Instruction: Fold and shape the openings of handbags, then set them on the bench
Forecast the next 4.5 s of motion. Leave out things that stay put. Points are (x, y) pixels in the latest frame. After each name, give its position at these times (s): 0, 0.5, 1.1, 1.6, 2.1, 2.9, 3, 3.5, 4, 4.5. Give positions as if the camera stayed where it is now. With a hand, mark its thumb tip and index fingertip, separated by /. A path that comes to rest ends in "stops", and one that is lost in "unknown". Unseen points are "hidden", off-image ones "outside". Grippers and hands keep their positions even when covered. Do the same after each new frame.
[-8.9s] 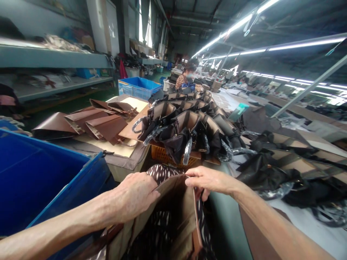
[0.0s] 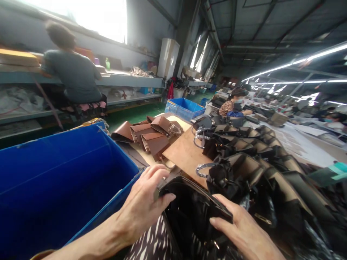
black leather handbag: (192, 220) (198, 232) (201, 248) (211, 257) (215, 258) (217, 256) (217, 256) (212, 257) (211, 254) (208, 248)
left hand: (168, 194)/(171, 180) (182, 198)/(199, 199) (197, 209)/(209, 214) (207, 224)/(210, 230) (211, 243)/(214, 251) (209, 228)/(229, 242) (212, 230)/(237, 247) (214, 227)/(215, 243) (209, 216)/(203, 223) (203, 210)/(202, 211)
right hand: (216, 219)/(208, 204) (227, 235)/(220, 220) (232, 249)/(222, 234) (231, 254)/(223, 239) (228, 243)/(220, 227) (230, 235)/(228, 233) (230, 235)/(229, 234) (229, 234)/(228, 236) (229, 227)/(228, 238) (231, 226)/(227, 236)

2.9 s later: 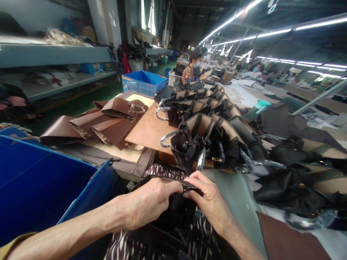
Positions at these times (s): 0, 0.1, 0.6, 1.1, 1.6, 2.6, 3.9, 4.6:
black leather handbag: (172, 220) (173, 220) (170, 222) (170, 219) (166, 216) (167, 215) (176, 226) (187, 229)
left hand: (164, 200)/(182, 203) (166, 201)/(188, 204) (171, 195)/(174, 207) (167, 186)/(163, 194) (161, 183)/(159, 185) (159, 183)/(158, 184) (155, 191)/(159, 171) (169, 198)/(180, 185)
right hand: (186, 192)/(184, 192) (187, 192)/(185, 193) (185, 192)/(185, 194) (185, 187)/(185, 196) (186, 185)/(185, 194) (184, 184)/(180, 186) (189, 190)/(194, 200) (203, 200)/(209, 212)

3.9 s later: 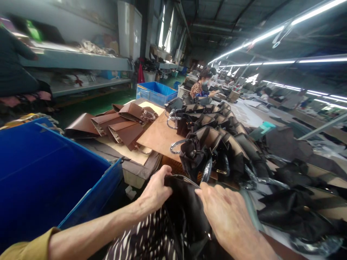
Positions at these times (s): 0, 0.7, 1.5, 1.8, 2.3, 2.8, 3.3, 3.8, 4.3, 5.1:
black leather handbag: (187, 219) (196, 226) (196, 225) (195, 222) (195, 222) (193, 221) (192, 224) (199, 221) (201, 222) (202, 221)
left hand: (169, 188)/(172, 172) (180, 197)/(189, 186) (192, 193)/(197, 193) (192, 190)/(194, 193) (195, 193)/(195, 194) (195, 192)/(198, 195) (190, 189)/(191, 191) (178, 186)/(186, 183) (179, 181)/(184, 184) (188, 183)/(190, 184)
right hand: (201, 188)/(205, 198) (210, 202)/(216, 214) (212, 201)/(214, 209) (211, 197)/(213, 207) (207, 198)/(212, 204) (201, 194)/(205, 200) (194, 193)/(192, 192) (204, 197)/(207, 207) (206, 198)/(207, 206) (195, 190)/(191, 185)

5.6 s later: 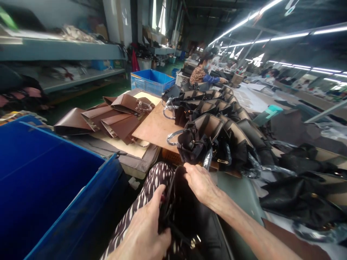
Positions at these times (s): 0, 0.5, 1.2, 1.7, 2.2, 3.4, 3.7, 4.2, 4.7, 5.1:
black leather handbag: (191, 218) (175, 211) (166, 214) (166, 208) (166, 207) (153, 214) (149, 216) (155, 216) (160, 214) (160, 214)
left hand: (162, 233)/(163, 187) (138, 206)/(150, 186) (130, 198)/(145, 192) (133, 195)/(146, 193) (135, 195)/(147, 193) (131, 201)/(149, 190) (135, 197)/(144, 195) (143, 186)/(142, 200) (145, 189)/(144, 200) (145, 190)/(144, 201)
right hand: (189, 175)/(187, 177) (187, 180)/(186, 179) (194, 191)/(185, 175) (187, 185)/(182, 180) (186, 176)/(185, 180) (151, 190)/(146, 189) (148, 184)/(146, 192) (161, 184)/(160, 187) (165, 180)/(165, 186) (164, 177)/(162, 182)

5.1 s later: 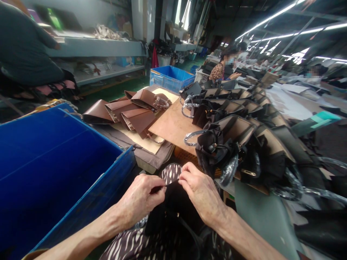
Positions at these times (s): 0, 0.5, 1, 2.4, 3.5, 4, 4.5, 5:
black leather handbag: (176, 218) (177, 218) (178, 219) (170, 216) (160, 218) (160, 219) (164, 221) (191, 232)
left hand: (162, 189)/(160, 201) (161, 187)/(164, 194) (175, 186)/(166, 189) (163, 193)/(153, 200) (169, 189)/(159, 197) (168, 191)/(155, 199) (175, 183)/(174, 189) (185, 187)/(175, 197)
right hand: (181, 179)/(180, 184) (180, 178)/(176, 175) (185, 181)/(180, 167) (184, 180)/(183, 182) (186, 199)/(178, 171) (186, 182)/(181, 185) (183, 193)/(178, 173) (199, 186)/(189, 186)

